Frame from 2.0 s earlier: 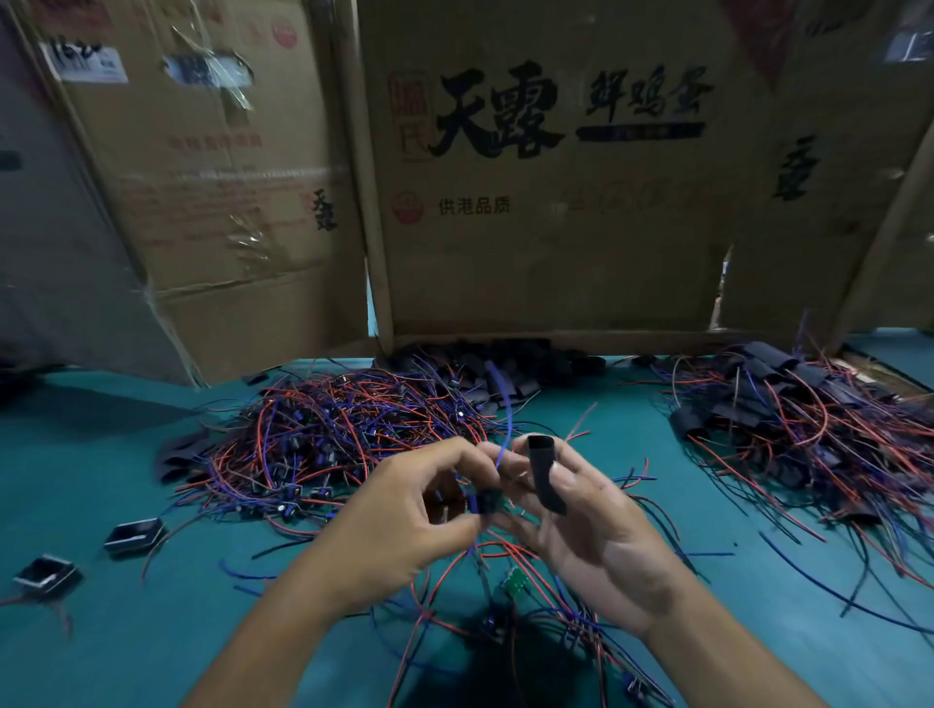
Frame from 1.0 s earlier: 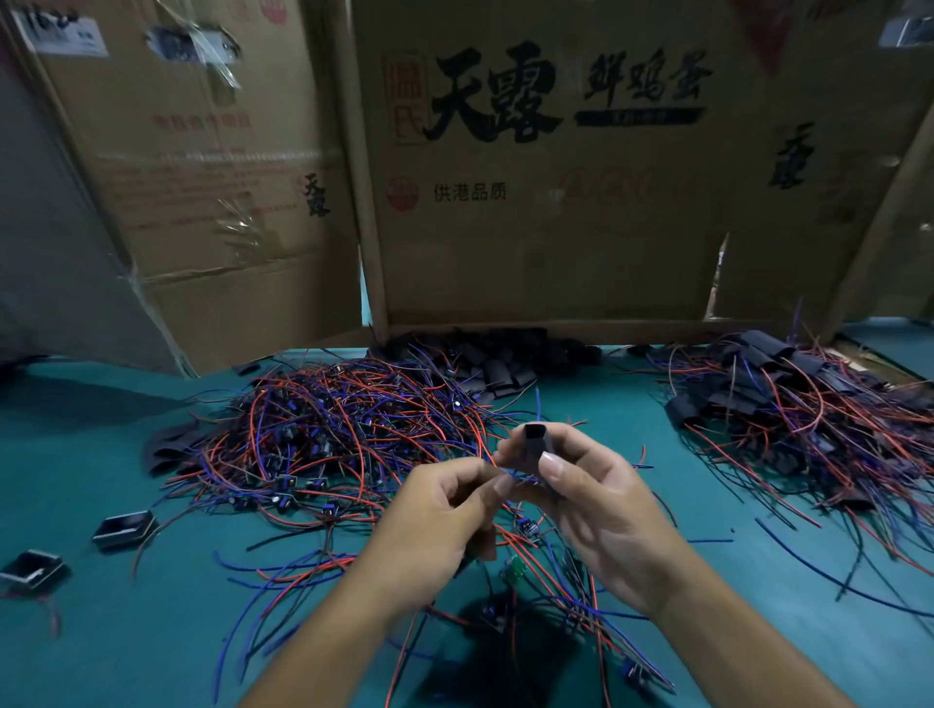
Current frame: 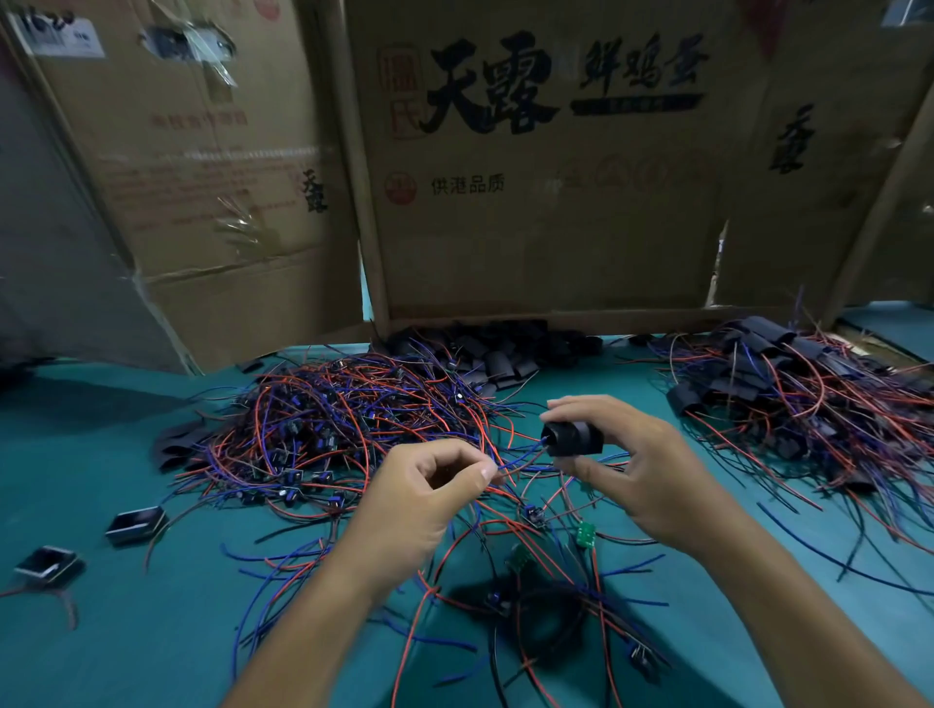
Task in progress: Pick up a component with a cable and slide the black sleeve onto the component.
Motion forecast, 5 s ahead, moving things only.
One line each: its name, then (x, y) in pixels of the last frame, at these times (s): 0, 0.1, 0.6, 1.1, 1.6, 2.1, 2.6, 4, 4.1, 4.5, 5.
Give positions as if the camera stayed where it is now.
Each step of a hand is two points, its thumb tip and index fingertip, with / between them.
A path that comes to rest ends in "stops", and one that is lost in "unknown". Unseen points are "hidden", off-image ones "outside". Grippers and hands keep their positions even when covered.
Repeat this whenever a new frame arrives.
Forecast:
black sleeve: (572, 438) (568, 441) (566, 449) (498, 514) (509, 508) (518, 503) (527, 491) (497, 508) (499, 509) (616, 412) hidden
small circuit board with red and blue wires: hidden hidden hidden hidden hidden (449, 547) (484, 498) (476, 507) (484, 508) (610, 412) hidden
left hand: (488, 464)/(496, 487) (490, 466)/(498, 489) (495, 467)/(498, 491) (476, 441)/(476, 461) (494, 452)/(484, 480) (490, 589)/(474, 540) (479, 503)/(482, 494) (491, 503)/(469, 497) (490, 503)/(472, 498) (477, 481)/(476, 476) (429, 458)/(429, 480)
right hand: (559, 463)/(546, 422) (556, 467)/(540, 425) (558, 475)/(534, 431) (477, 528)/(484, 496) (505, 576)/(498, 538) (497, 514)/(508, 483) (506, 507)/(503, 468) (490, 524)/(472, 484) (496, 520)/(475, 488) (607, 422)/(597, 411) (605, 344)/(615, 349)

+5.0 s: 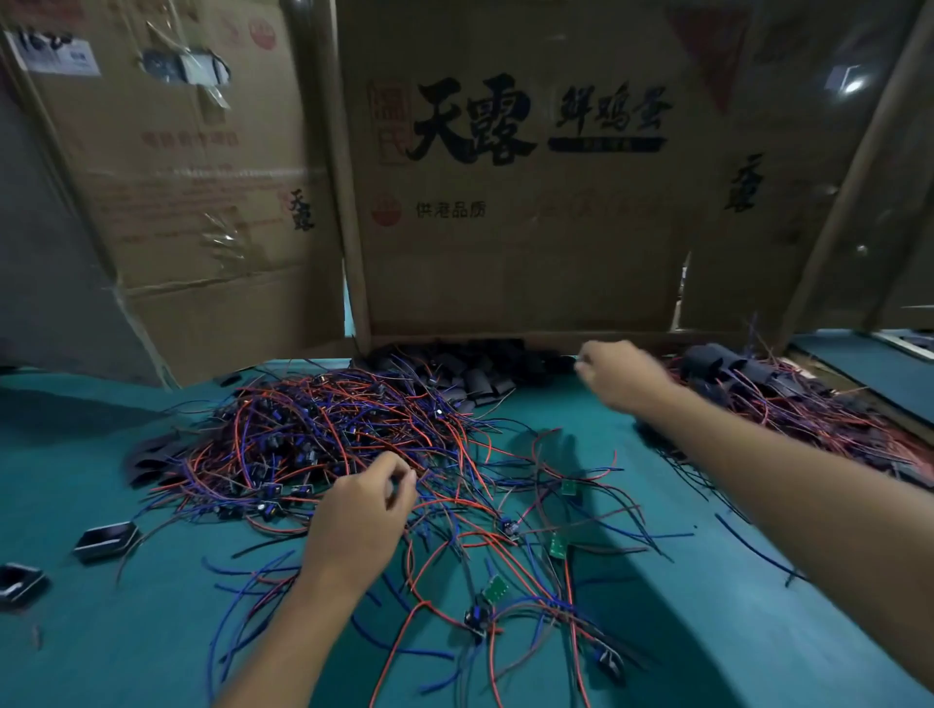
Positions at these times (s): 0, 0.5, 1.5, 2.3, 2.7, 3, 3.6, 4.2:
black sleeve: hidden hidden (558, 452) (630, 410) (623, 415) (622, 416) (593, 437) (582, 447)
small circuit board with red and blue wires: (477, 619) (477, 619) (473, 611) (447, 484) (471, 513) (488, 532) (477, 565) (477, 565)
left hand: (411, 471)/(410, 493) (398, 474)/(394, 486) (501, 643)/(469, 592) (462, 499)/(458, 487) (528, 592)/(497, 574) (486, 520)/(500, 526) (320, 459)/(328, 462) (337, 520)/(317, 509)
right hand: (580, 363)/(589, 368) (501, 386)/(515, 372) (559, 430)/(547, 469) (648, 380)/(613, 408) (636, 387)/(605, 418) (634, 389)/(603, 418) (599, 411)/(574, 428) (587, 422)/(565, 441)

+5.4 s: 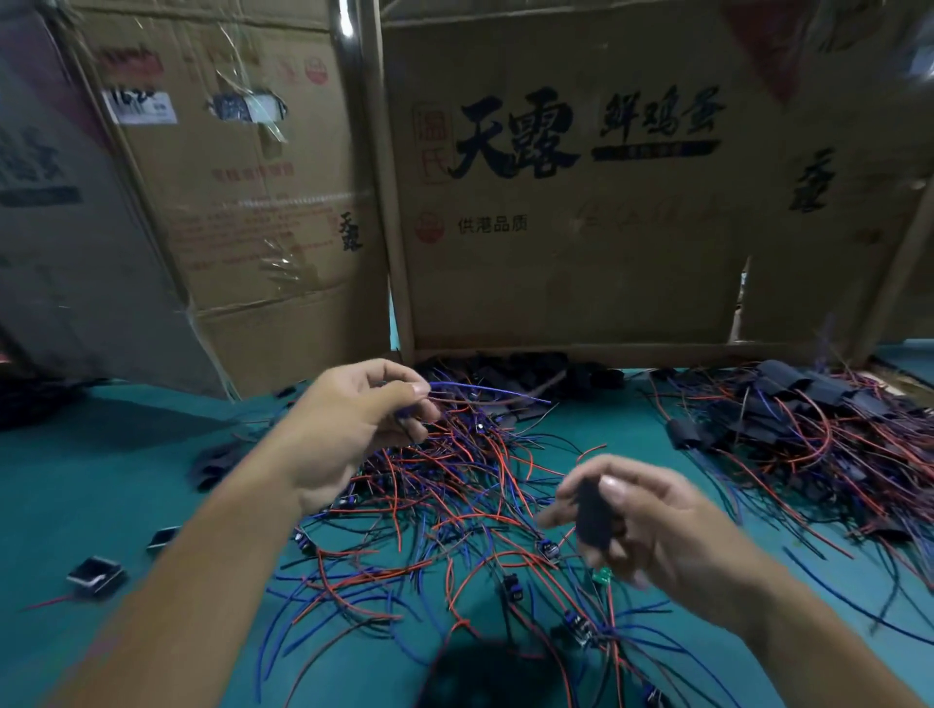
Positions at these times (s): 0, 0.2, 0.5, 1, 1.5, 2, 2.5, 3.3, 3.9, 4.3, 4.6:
black sleeve: (594, 512) (562, 508) (573, 493) (583, 485) (574, 493) (614, 467) (588, 499) (591, 515) (593, 525) (581, 538) (575, 531)
small circuit board with red and blue wires: (404, 415) (469, 465) (517, 502) (528, 512) (520, 527) hidden hidden hidden (514, 574) (550, 540) (557, 533)
left hand: (426, 389)/(427, 392) (487, 437)/(492, 435) (525, 487)/(525, 468) (541, 532)/(550, 519) (545, 494)/(548, 525) (530, 479)/(536, 498) (541, 505)/(545, 515) (567, 498)/(545, 457) (529, 603)/(518, 580) (553, 547)/(539, 531) (555, 543)/(548, 526)
right hand: (590, 486)/(563, 494) (560, 488)/(536, 485) (578, 479)/(551, 478) (583, 464)/(554, 474) (570, 478)/(547, 478) (597, 487)/(590, 451) (563, 522)/(565, 476) (531, 547)/(514, 521) (562, 535)/(579, 522) (549, 553)/(563, 517) (543, 551)/(560, 518)

